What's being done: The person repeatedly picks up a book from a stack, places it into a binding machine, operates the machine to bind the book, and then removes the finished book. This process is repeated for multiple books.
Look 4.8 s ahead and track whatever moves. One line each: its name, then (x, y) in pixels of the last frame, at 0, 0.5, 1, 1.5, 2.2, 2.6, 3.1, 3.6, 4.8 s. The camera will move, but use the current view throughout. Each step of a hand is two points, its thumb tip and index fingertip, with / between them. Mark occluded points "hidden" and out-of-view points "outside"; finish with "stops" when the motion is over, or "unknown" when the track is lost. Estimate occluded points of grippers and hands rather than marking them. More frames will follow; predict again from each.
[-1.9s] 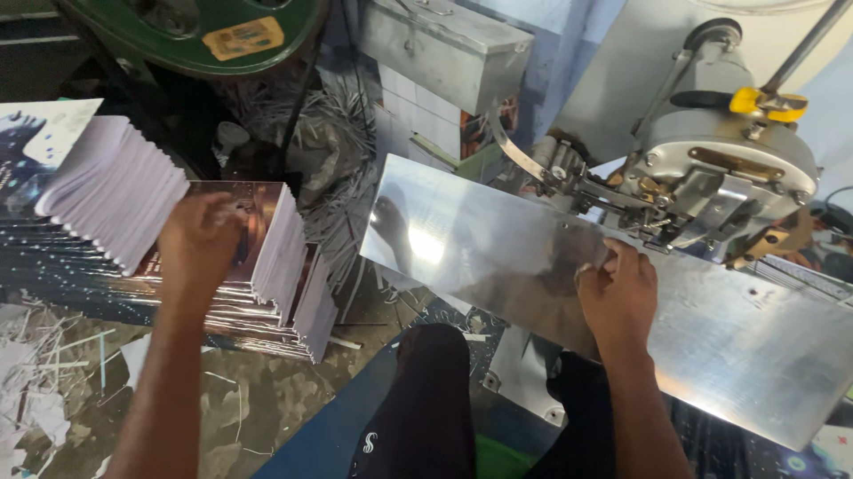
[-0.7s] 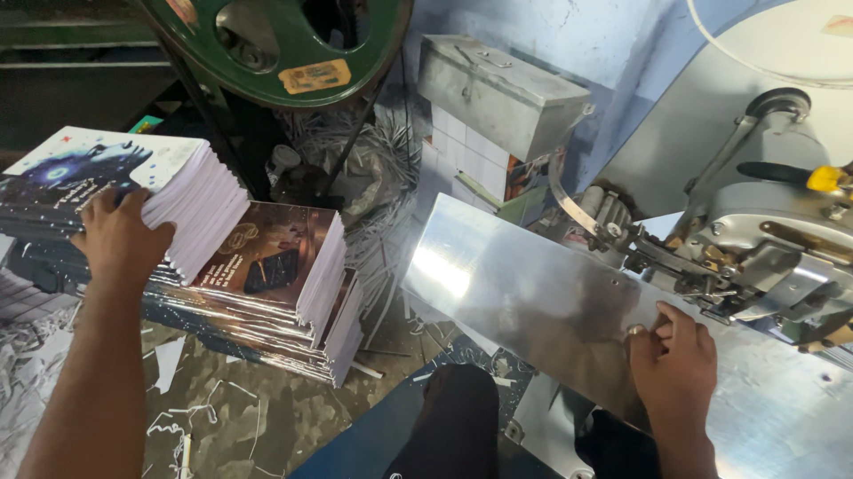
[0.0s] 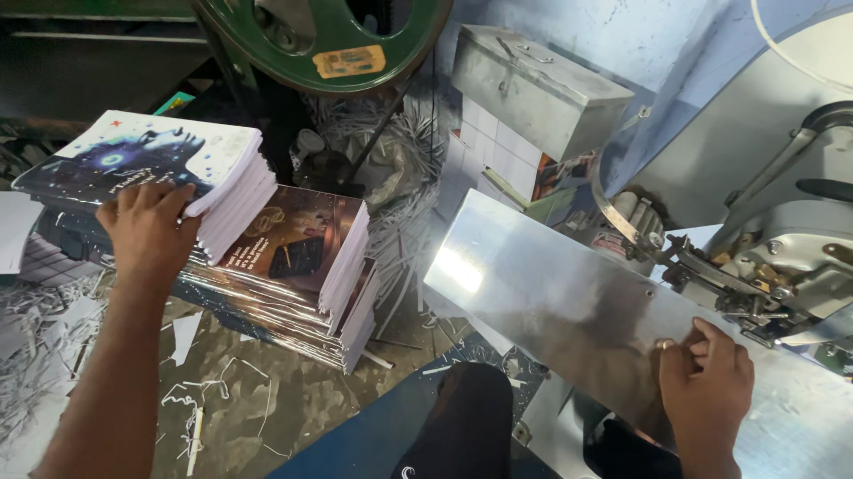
notebook with blue face and galaxy cover: (144, 166) (186, 194) (243, 222) (315, 263) (333, 263) (333, 260) (348, 263) (411, 238) (513, 249)
left hand: (195, 219)/(188, 194) (253, 233)/(246, 216) (314, 272)/(319, 252) (392, 330)/(374, 281) (348, 228)/(337, 211) (343, 225)/(325, 212) (347, 221)/(328, 198) (271, 264)/(288, 211) (471, 176)/(470, 164)
right hand: (669, 345)/(698, 328) (445, 304)/(454, 278) (338, 245)/(325, 251) (390, 273)/(384, 264) (406, 277)/(402, 268) (405, 285)/(400, 273) (426, 315)/(416, 312) (502, 307)/(486, 308) (605, 247)/(588, 257)

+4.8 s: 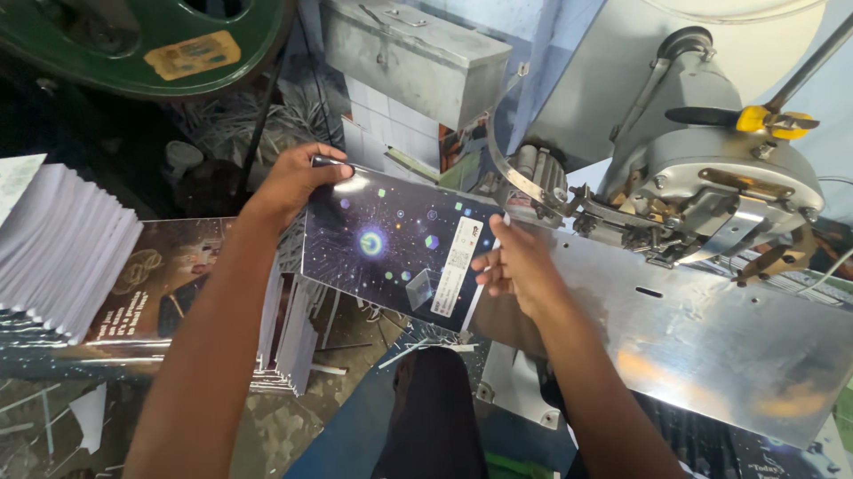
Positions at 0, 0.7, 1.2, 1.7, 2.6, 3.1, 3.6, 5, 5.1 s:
notebook with blue face and galaxy cover: (397, 247) (430, 261) (446, 265) (459, 269) (521, 289) (560, 301) (574, 308) (620, 322) (622, 322)
left hand: (346, 173)/(344, 158) (385, 188)/(358, 186) (403, 190)/(365, 188) (416, 195)/(378, 188) (484, 214)/(437, 204) (524, 225)/(477, 205) (535, 231)/(488, 218) (555, 265)/(555, 235) (556, 265)/(557, 235)
right hand: (498, 220)/(487, 232) (510, 242)/(517, 275) (531, 248)/(539, 278) (547, 253)/(552, 281) (623, 275)/(625, 302) (664, 292)/(686, 309) (678, 299)/(693, 262) (730, 313)/(744, 279) (732, 314)/(746, 279)

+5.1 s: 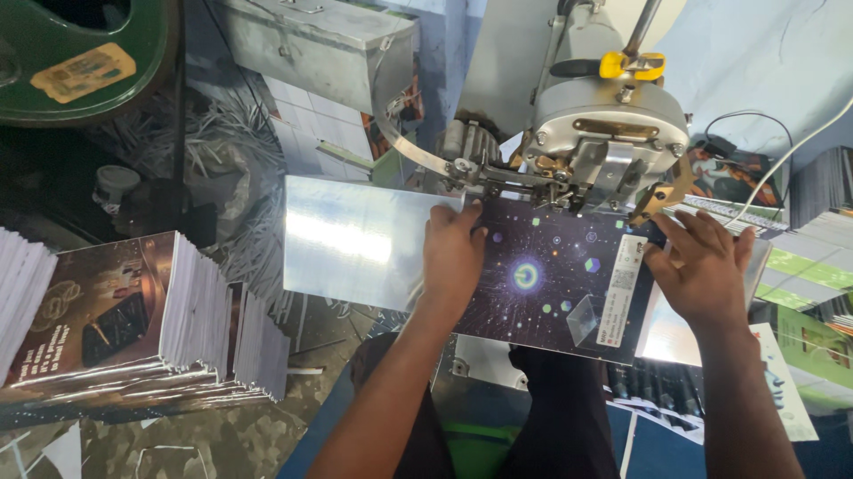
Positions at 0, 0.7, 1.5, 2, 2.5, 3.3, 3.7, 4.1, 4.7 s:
notebook with blue face and galaxy cover: (552, 278) (566, 285) (607, 292) (631, 294) (639, 301) (651, 308) (731, 316) (843, 329) outside
left hand: (482, 233)/(478, 203) (496, 243)/(492, 208) (525, 262)/(529, 216) (549, 265)/(551, 220) (556, 270)/(557, 226) (571, 287)/(568, 236) (700, 324)/(649, 308) outside/(835, 308) (851, 312)/outside
right hand: (650, 253)/(660, 218) (659, 257)/(672, 222) (603, 248)/(617, 217) (628, 251)/(640, 225) (636, 254)/(652, 234) (671, 288)/(673, 223) (760, 295)/(772, 235) outside outside

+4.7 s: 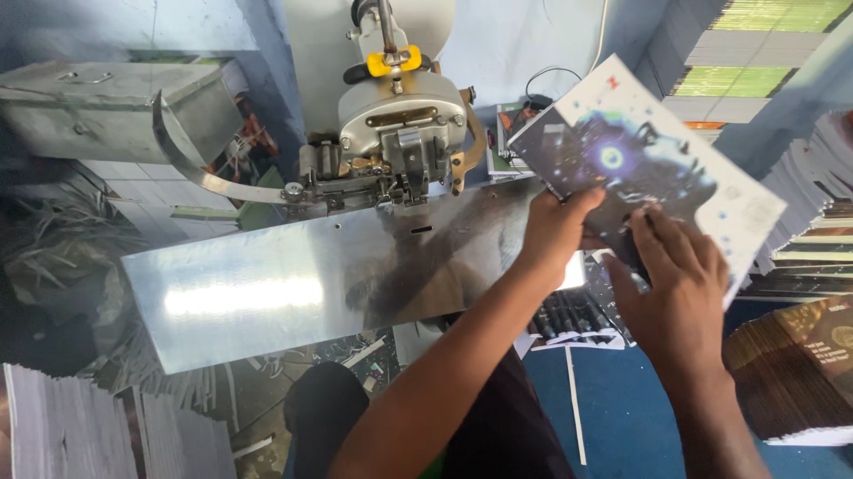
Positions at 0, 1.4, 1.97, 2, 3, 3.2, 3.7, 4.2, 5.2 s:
notebook with blue face and galaxy cover: (646, 180) (716, 270) (727, 356) (730, 358) (607, 385) stops
left hand: (598, 192)/(605, 188) (543, 228)/(533, 224) (540, 230)/(534, 225) (540, 230)/(534, 225) (539, 232)/(535, 227) (537, 233)/(534, 227) (509, 236)/(503, 222) (435, 239)/(429, 223) (202, 307)/(189, 293)
right hand: (613, 260)/(638, 217) (713, 334)/(729, 313) (722, 395)/(741, 385) (723, 396)/(742, 387) (726, 361)/(715, 379) (735, 309)/(723, 325) (631, 220)/(640, 211) (482, 223)/(493, 196) (356, 256)/(350, 227)

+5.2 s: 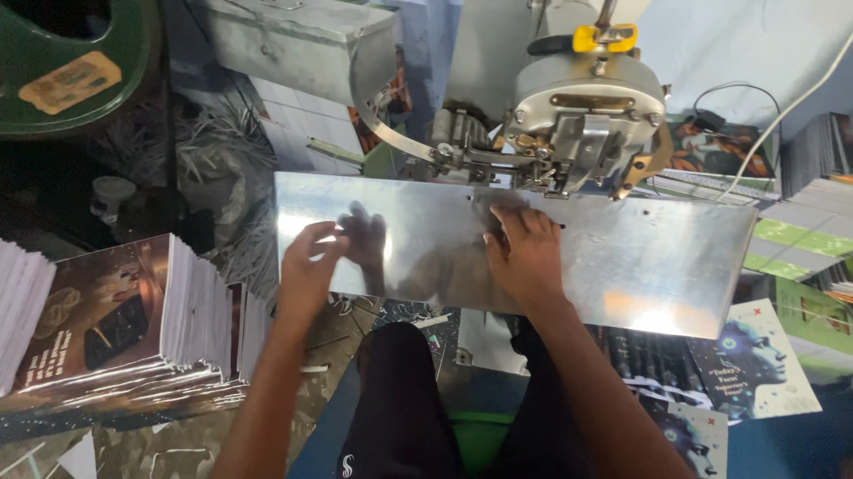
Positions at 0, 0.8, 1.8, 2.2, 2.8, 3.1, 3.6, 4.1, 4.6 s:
notebook with blue face and galaxy cover: hidden outside outside outside outside (14, 308) (146, 328) (175, 314) (185, 316)
left hand: (342, 241)/(333, 225) outside outside outside (29, 317)/(39, 297) (101, 327)/(112, 304) (235, 376)/(226, 324) (173, 286)/(146, 233) (183, 294)/(167, 253)
right hand: (490, 240)/(496, 210) (489, 239)/(493, 211) (485, 239)/(490, 210) (486, 238)/(492, 210) (244, 271)/(251, 261) (168, 262)/(161, 292) (248, 311)/(245, 296) (258, 307)/(248, 275) (266, 308)/(259, 280)

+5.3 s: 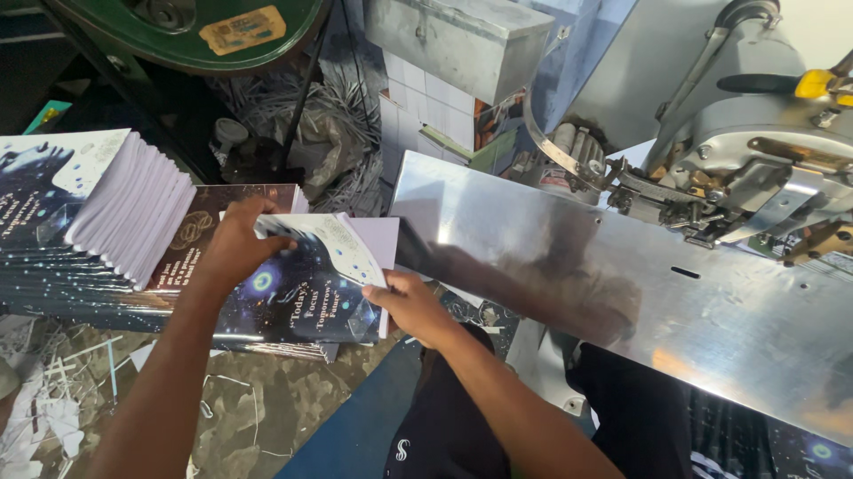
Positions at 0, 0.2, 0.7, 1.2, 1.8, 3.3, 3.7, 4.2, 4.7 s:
notebook with blue face and galaxy cover: (296, 277) (304, 273) (356, 214) (393, 171) (432, 166) (479, 233) (502, 241) (537, 252) (572, 266)
left hand: (294, 247)/(275, 217) (297, 250)/(281, 202) (186, 206)/(232, 192) (286, 177)/(283, 139) (348, 105)/(351, 80) (421, 174)/(411, 134) (444, 179)/(439, 145) (479, 188)/(471, 152) (512, 197)/(504, 160)
right hand: (367, 291)/(362, 284) (381, 291)/(374, 288) (458, 246)/(443, 239) (508, 192)/(493, 199) (560, 156)/(503, 181) (563, 223)/(572, 261) (591, 232)/(598, 269) (635, 244)/(639, 272) (676, 257)/(677, 281)

